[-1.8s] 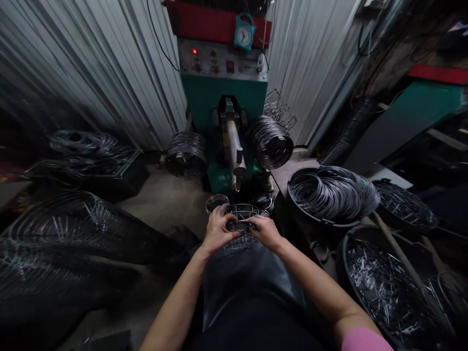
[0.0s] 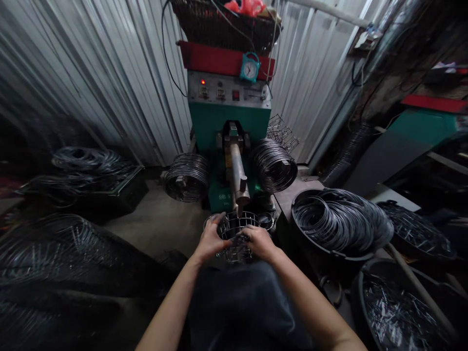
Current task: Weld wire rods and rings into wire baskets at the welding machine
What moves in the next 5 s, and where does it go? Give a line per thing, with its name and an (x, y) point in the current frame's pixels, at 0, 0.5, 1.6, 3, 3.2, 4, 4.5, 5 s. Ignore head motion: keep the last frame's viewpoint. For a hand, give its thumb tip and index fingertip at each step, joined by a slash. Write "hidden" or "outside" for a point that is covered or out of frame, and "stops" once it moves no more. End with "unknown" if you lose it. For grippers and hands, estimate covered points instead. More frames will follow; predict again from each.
round wire basket: (238, 235) (235, 228) (235, 225) (245, 253) (244, 247) (239, 233) (235, 228) (236, 225)
bunch of small metal wire pieces: (246, 236) (243, 228) (270, 271) (253, 261) (251, 259) hidden hidden (276, 269)
left hand: (233, 241)/(225, 214) (233, 232)/(224, 208) (234, 222)/(220, 202) (238, 263)/(235, 230) (237, 258)/(234, 226) (235, 237)/(232, 212) (237, 227)/(229, 205) (237, 220)/(228, 200)
right hand: (243, 240)/(236, 237) (240, 231)/(235, 227) (266, 257)/(266, 257) (248, 260)/(242, 258) (246, 263)/(238, 254) (242, 237)/(236, 237) (243, 229)/(237, 223) (269, 262)/(265, 262)

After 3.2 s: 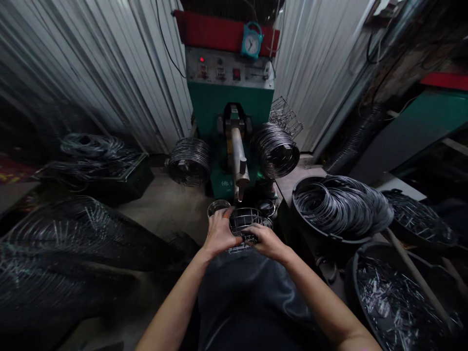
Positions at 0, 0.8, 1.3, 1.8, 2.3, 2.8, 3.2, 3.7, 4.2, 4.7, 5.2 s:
round wire basket: (245, 227) (241, 217) (237, 212) (239, 209) (244, 214) (241, 218) (238, 218) (240, 214) (234, 223) (159, 268) (176, 245)
round wire grid frame: hidden hidden hidden hidden hidden hidden (242, 221) (243, 218) (243, 220) (214, 233) (219, 237)
bunch of small metal wire pieces: (251, 238) hidden hidden (275, 248) (275, 247) (276, 243) hidden hidden hidden (241, 222) (251, 230)
left hand: (238, 237)/(235, 208) (237, 218)/(234, 195) (239, 210)/(231, 189) (238, 203)/(230, 185) (239, 216)/(231, 193) (240, 219)/(232, 195) (236, 194)/(229, 201) (229, 185)/(227, 188) (215, 227)/(217, 227) (120, 286)/(129, 282) (152, 246)/(153, 246)
right hand: (247, 241)/(239, 233) (243, 218)/(237, 218) (244, 211)/(239, 205) (268, 241)/(265, 242) (266, 244)/(263, 246) (267, 238)/(263, 239) (247, 192)/(246, 195) (244, 189)/(245, 192) (247, 196)/(252, 201) (228, 221)/(233, 226) (235, 231)/(241, 234)

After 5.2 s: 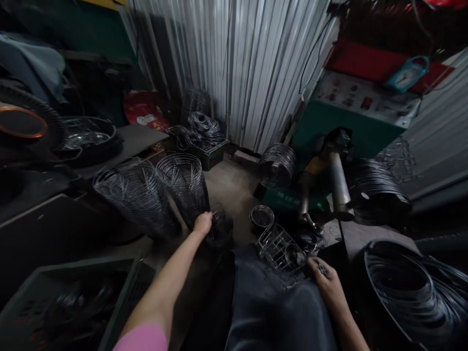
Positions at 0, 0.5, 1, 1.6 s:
round wire grid frame: (282, 253) (281, 258) (285, 256) (286, 289)
bunch of small metal wire pieces: (322, 270) (317, 270) (326, 287) outside
left hand: (214, 220)/(213, 220) (230, 240)/(229, 237) (234, 237)/(232, 234) (217, 332)/(221, 323)
right hand: (307, 260)/(304, 265) (302, 261)/(300, 269) (312, 274)/(308, 279) (323, 337)/(312, 334)

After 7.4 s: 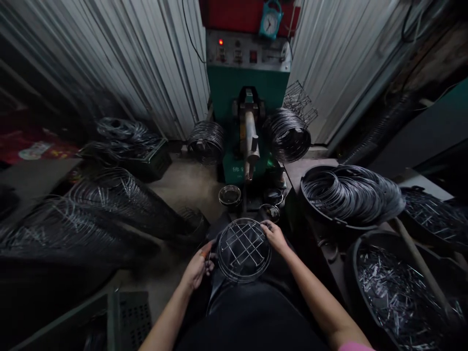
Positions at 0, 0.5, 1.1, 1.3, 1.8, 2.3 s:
bunch of small metal wire pieces: (268, 227) (276, 241) (275, 238) (275, 236) (273, 239) (274, 242)
left hand: (211, 244)/(214, 241) (223, 239)/(225, 237) (226, 250)/(221, 238) (225, 250)/(221, 239) (221, 277)/(222, 246) (219, 252)/(219, 243)
right hand: (261, 224)/(261, 226) (269, 238)/(268, 240) (267, 237)/(264, 234) (266, 236)/(262, 234) (266, 244)/(262, 236) (267, 241)/(263, 235)

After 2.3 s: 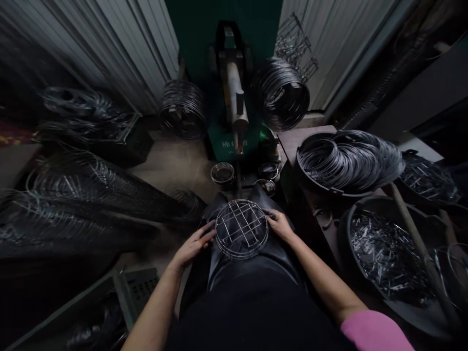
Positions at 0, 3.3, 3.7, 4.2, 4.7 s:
left hand: (215, 232)/(214, 222) (225, 226)/(221, 220) (223, 225)/(219, 218) (221, 237)/(221, 221) (233, 245)/(216, 218)

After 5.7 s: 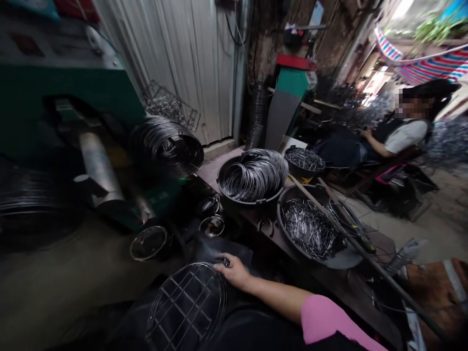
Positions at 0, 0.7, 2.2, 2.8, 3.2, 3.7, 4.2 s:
thin wire ring: outside (141, 303) (183, 302) (183, 303) (183, 303) (184, 302) (183, 312)
bunch of small metal wire pieces: (225, 261) (208, 275) (215, 261) (216, 265) (215, 268) (209, 247) (222, 248)
right hand: (212, 268)/(211, 259) (189, 279)/(180, 281) (203, 266)/(201, 264) (204, 269)/(199, 265) (205, 271)/(200, 267) (206, 248)/(206, 241) (219, 241)/(218, 239)

